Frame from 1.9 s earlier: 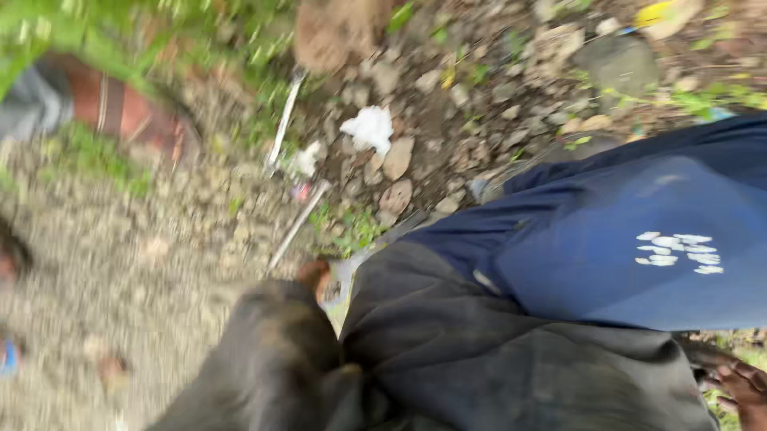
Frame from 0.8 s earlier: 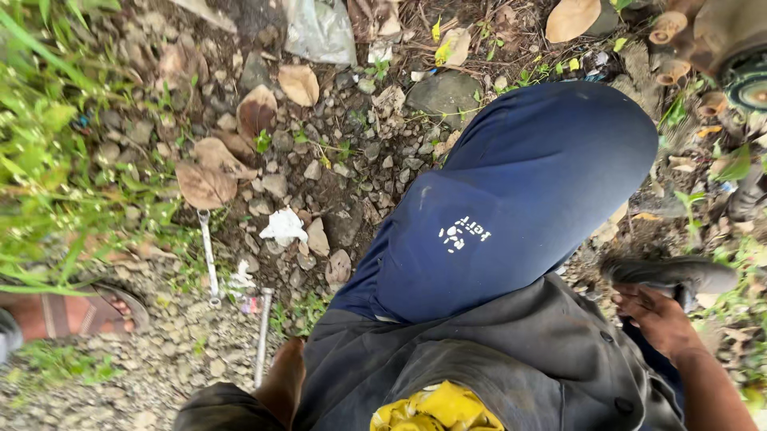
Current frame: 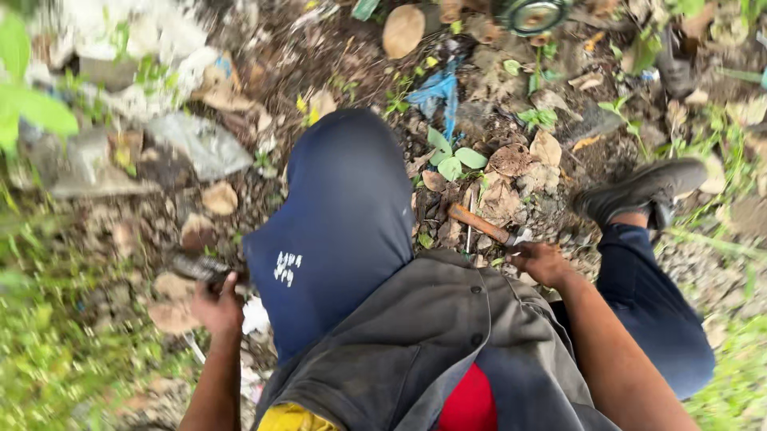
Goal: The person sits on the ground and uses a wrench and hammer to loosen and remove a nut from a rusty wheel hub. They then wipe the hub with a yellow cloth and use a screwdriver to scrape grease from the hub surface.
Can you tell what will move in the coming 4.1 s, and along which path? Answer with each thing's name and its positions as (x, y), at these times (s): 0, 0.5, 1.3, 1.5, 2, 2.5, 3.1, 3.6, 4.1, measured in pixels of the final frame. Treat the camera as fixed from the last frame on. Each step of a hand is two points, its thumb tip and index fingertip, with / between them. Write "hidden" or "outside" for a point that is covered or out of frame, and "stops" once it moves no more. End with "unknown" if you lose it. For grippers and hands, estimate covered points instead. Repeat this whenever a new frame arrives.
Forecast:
large ring wrench: (206, 269) (336, 71) (577, 165) (568, 200) (615, 190) (505, 74) (505, 39) (483, 40) (478, 38)
left hand: (234, 275)/(224, 275) (333, 113)/(329, 92) (609, 198)/(628, 153) (580, 212)/(586, 130) (545, 240)/(529, 217) (477, 95)/(434, 75) (478, 42)/(443, 10) (453, 49)/(421, 34) (448, 45)/(417, 31)
right hand: (510, 255)/(511, 247) (505, 269)/(508, 264) (498, 185)/(515, 169) (541, 192)/(538, 196) (570, 201)/(553, 173) (473, 263)/(471, 256) (468, 259)/(467, 252) (467, 260)/(465, 251) (462, 258)/(462, 252)

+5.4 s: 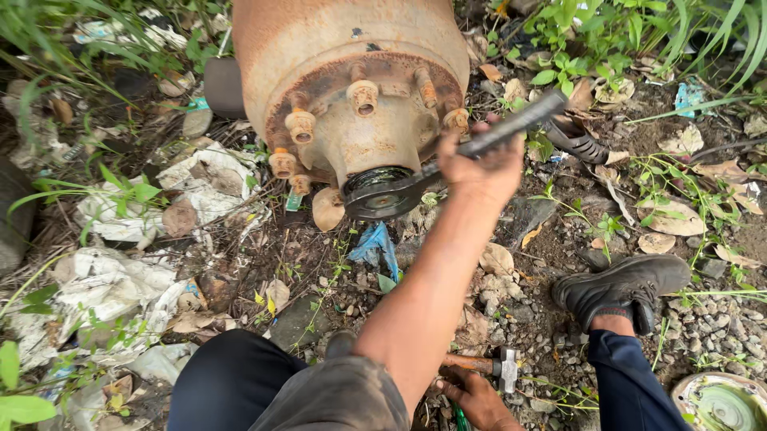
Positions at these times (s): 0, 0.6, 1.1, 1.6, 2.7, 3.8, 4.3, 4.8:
large ring wrench: (422, 180) (373, 269) (445, 280) (471, 266) stops
wooden-handled hammer: (482, 365) (482, 365) (482, 365) (475, 405) (505, 383) stops
yellow cloth: hidden outside outside outside (416, 419) (246, 354) (309, 378) (361, 409)
greasy ring-shaped hub nut: (381, 198) (385, 185) (385, 185) (385, 185) (385, 185) (385, 185) (385, 185) (399, 190)
left hand: (456, 133)/(470, 132) (362, 256)/(366, 257) (444, 271)/(452, 279) (433, 338)/(421, 317) (386, 325)/(389, 299) (342, 298)/(349, 270) (353, 350)/(362, 332) (380, 396)/(391, 386)
right hand: (439, 383)/(444, 370) (449, 397)/(458, 387) (450, 390)/(459, 382) (480, 368)/(485, 362) (440, 392)/(435, 364) (441, 386)/(393, 328) (427, 304)/(418, 298) (404, 182)/(401, 208)

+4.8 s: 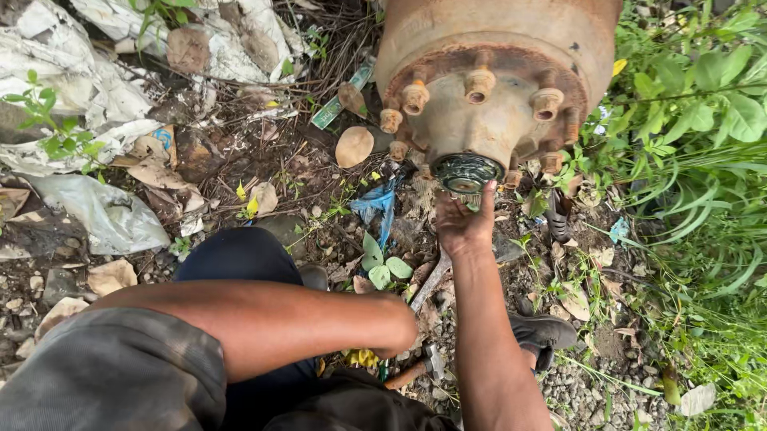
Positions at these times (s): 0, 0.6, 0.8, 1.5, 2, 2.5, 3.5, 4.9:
yellow cloth: (363, 358) (357, 359) (351, 361) (357, 353) (354, 351) (350, 348) (348, 344) (343, 340)
left hand: (362, 349)/(368, 343) (366, 355)/(369, 351) (364, 353)/(366, 348) (366, 341)/(366, 335) (362, 339)/(365, 332) (362, 347)/(365, 333) (358, 349)/(366, 330) (350, 347)/(356, 328)
right hand: (492, 183)/(451, 195) (462, 168)/(487, 183) (446, 190)/(492, 182) (478, 178)/(471, 189) (464, 199)/(485, 193) (472, 180)/(480, 192) (464, 179)/(485, 189) (471, 189)/(483, 188)

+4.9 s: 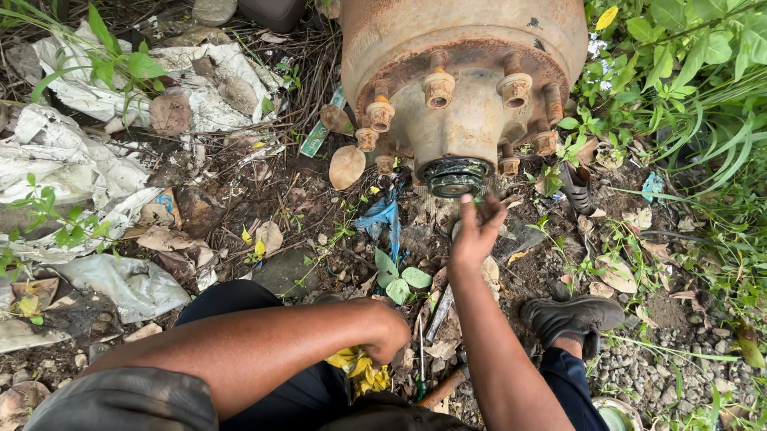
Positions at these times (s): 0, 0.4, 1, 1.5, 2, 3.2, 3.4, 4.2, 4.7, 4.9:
greasy ring-shaped hub nut: (454, 184) (455, 187) (452, 190) (453, 187) (452, 188) (454, 186) (451, 187) (447, 187) (450, 219) (501, 262)
right hand: (460, 195)/(475, 189) (465, 185)/(458, 193) (428, 219)/(440, 196) (468, 184)/(455, 190) (427, 229)/(433, 192) (468, 199)/(464, 200) (484, 187)/(444, 192) (481, 181)/(440, 190) (454, 214)/(468, 210) (533, 275)/(501, 254)

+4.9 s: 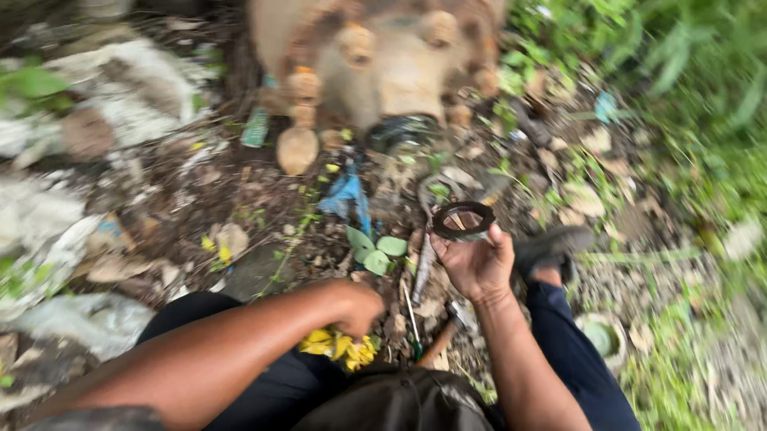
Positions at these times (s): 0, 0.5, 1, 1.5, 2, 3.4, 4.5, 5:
yellow cloth: (339, 347) (313, 313) (302, 294) (306, 312) (301, 303) (355, 308) (390, 374) (390, 375)
greasy ring-shaped hub nut: (463, 220) (760, 413) outside (620, 377) (618, 368) stops
left hand: (353, 348)/(352, 325) (318, 317)/(328, 294) (312, 296)/(311, 277) (310, 316)/(309, 293) (315, 302)/(315, 279) (370, 307)/(374, 270) (386, 358)/(390, 350) (386, 360)/(391, 352)
right hand: (497, 227)/(466, 212) outside/(718, 392) outside (620, 399)/(586, 377) (578, 412)/(545, 394) (717, 415)/(680, 371) (412, 136)/(406, 146) (441, 147)/(421, 155)

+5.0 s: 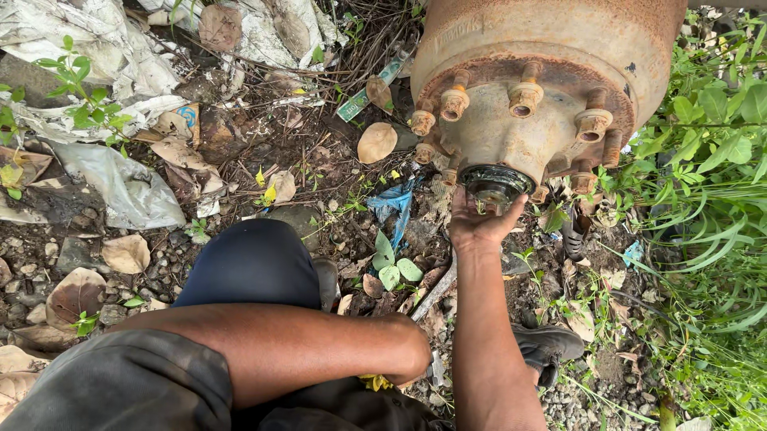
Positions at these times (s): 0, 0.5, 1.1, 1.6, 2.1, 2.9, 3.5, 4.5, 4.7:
yellow cloth: (376, 382) (371, 377) (370, 378) (373, 379) (369, 373) (457, 286) (494, 287) (470, 322) (467, 309)
left hand: (380, 366)/(383, 360) (377, 366)/(380, 360) (376, 360)/(380, 351) (379, 362)/(383, 354) (383, 357)/(386, 350) (445, 284)/(453, 274) (485, 287)/(470, 272) (478, 334)/(491, 291) (472, 305)/(480, 285)
right hand: (520, 197)/(492, 194) (499, 205)/(502, 204) (502, 212)/(504, 210) (466, 195)/(458, 190) (457, 190)/(456, 189) (481, 262)/(464, 242) (494, 320)/(492, 309) (458, 306)/(444, 290) (454, 303)/(445, 285)

